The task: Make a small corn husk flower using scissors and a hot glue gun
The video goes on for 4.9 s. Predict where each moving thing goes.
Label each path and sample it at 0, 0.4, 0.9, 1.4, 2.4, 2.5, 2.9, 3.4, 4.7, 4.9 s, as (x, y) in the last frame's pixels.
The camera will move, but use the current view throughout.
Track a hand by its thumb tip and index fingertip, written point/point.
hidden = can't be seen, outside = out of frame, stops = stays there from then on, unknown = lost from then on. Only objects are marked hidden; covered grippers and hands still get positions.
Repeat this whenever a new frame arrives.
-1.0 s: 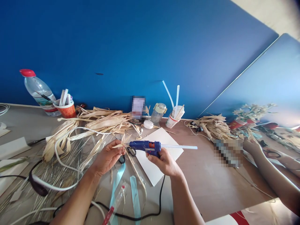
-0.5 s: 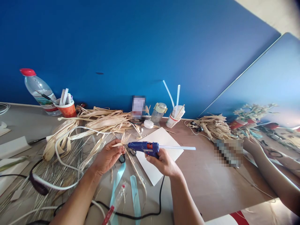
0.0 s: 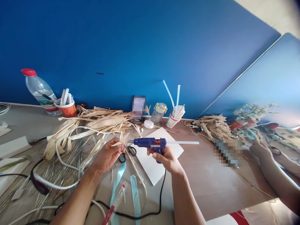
blue hot glue gun: (154, 144) (163, 133) (158, 133) (154, 140) (158, 152) stops
small corn husk flower: (121, 142) (119, 142) (120, 141) (119, 140) (122, 143) (122, 143) (124, 144) (123, 145) (127, 140) (127, 139)
left hand: (121, 146)/(120, 144) (121, 146)/(119, 144) (121, 145)/(119, 143) (120, 144)/(118, 148) (122, 148)/(125, 139) (122, 148)/(125, 138) (125, 148)/(125, 139) (124, 150)/(127, 142) (128, 144)/(127, 141) (128, 144)/(127, 142)
right hand: (151, 153)/(148, 154) (164, 141)/(158, 141) (160, 138)/(154, 137) (156, 142)/(157, 149) (124, 146)/(122, 145) (123, 146)/(122, 146) (125, 147)/(125, 147) (123, 148)/(123, 151) (126, 142)/(126, 146) (127, 142)/(126, 147)

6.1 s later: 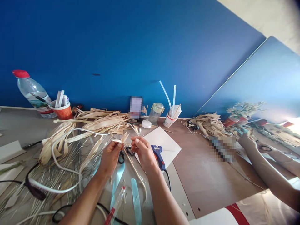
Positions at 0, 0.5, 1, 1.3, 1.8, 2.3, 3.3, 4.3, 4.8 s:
small corn husk flower: (122, 140) (129, 146) (129, 149) (128, 148) (128, 145) (129, 145) (126, 145) (128, 145) (130, 147)
left hand: (123, 143)/(123, 145) (129, 148)/(130, 148) (129, 150)/(131, 152) (129, 149)/(130, 149) (129, 150)/(129, 145) (127, 149)/(129, 144) (124, 147)/(129, 147) (127, 147)/(132, 146) (128, 147)/(133, 147)
right hand: (135, 139)/(132, 139) (136, 140)/(133, 145) (133, 144)/(133, 148) (132, 143)/(132, 147) (133, 141)/(132, 145) (133, 141)/(133, 146) (128, 147)/(128, 147) (135, 140)/(132, 144) (133, 144)/(134, 146)

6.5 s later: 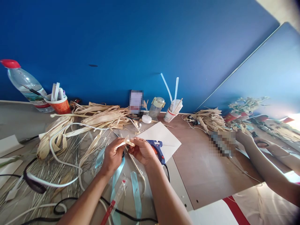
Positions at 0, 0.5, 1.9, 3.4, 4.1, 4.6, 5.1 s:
small corn husk flower: (127, 142) (125, 140) (124, 138) stops
left hand: (127, 142)/(131, 142) (126, 142)/(130, 141) (125, 140)/(125, 144) (127, 141)/(126, 142) (125, 140)/(123, 143) (125, 140)/(126, 144) (124, 139)/(126, 145)
right hand: (129, 139)/(133, 143) (134, 135)/(133, 140) (132, 138)/(133, 140) (137, 135)/(140, 137) (136, 133)/(136, 139) (137, 133)/(136, 136) (137, 131)/(133, 138)

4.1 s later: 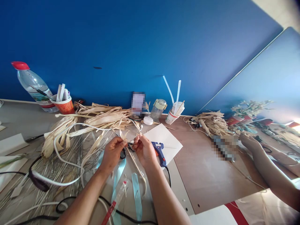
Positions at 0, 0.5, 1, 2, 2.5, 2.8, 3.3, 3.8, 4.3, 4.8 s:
small corn husk flower: (123, 137) (125, 140) (125, 139) (126, 139) (114, 135) (110, 132) (109, 131) (110, 131) (109, 131) (107, 130)
left hand: (127, 141)/(124, 144) (127, 141)/(128, 145) (126, 140)/(128, 146) (127, 142)/(128, 143) (118, 136)/(120, 137) (113, 134)/(116, 136) (111, 134)/(114, 138) (113, 134)/(115, 138) (111, 133)/(112, 135) (110, 134)/(112, 138)
right hand: (138, 135)/(138, 140) (139, 134)/(138, 138) (139, 132)/(135, 139) (136, 136)/(136, 139) (136, 137)/(136, 139) (141, 134)/(140, 141) (137, 138)/(136, 137) (141, 138)/(139, 139) (131, 144)/(127, 143) (130, 140)/(128, 143)

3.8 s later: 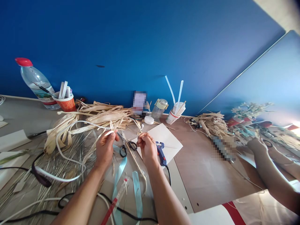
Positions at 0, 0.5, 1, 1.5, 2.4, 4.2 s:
left hand: (115, 132)/(117, 137) (113, 131)/(114, 133) (112, 132)/(114, 136) (108, 130)/(112, 135) (107, 130)/(111, 134) (109, 136)/(113, 140)
right hand: (142, 137)/(141, 137) (132, 143)/(129, 142) (132, 138)/(130, 142) (133, 136)/(130, 133) (125, 149)/(118, 151) unknown

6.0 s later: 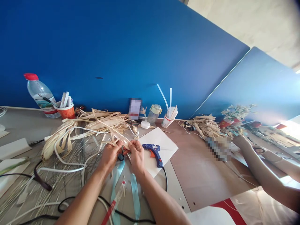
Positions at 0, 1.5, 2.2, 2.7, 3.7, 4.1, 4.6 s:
small corn husk flower: (114, 142) (116, 142) (113, 141) (119, 143) (101, 141) stops
wide corn husk strip: (112, 131) (128, 133) (134, 132) (127, 132) (91, 136) (93, 137) (93, 138)
black-handled scissors: (122, 153) (122, 153) (122, 153) (122, 153) (126, 148) (129, 147) (136, 139)
left hand: (126, 141)/(121, 146) (126, 142)/(125, 142) (124, 140)/(122, 143) (129, 144)/(128, 140) (111, 138)/(107, 147) (111, 137)/(107, 146) (111, 138)/(110, 140)
right hand: (129, 143)/(129, 145) (130, 141)/(130, 145) (136, 139)/(136, 141) (132, 142)/(131, 144) (126, 153)/(126, 146) (129, 154)/(130, 149) (136, 148)/(134, 143)

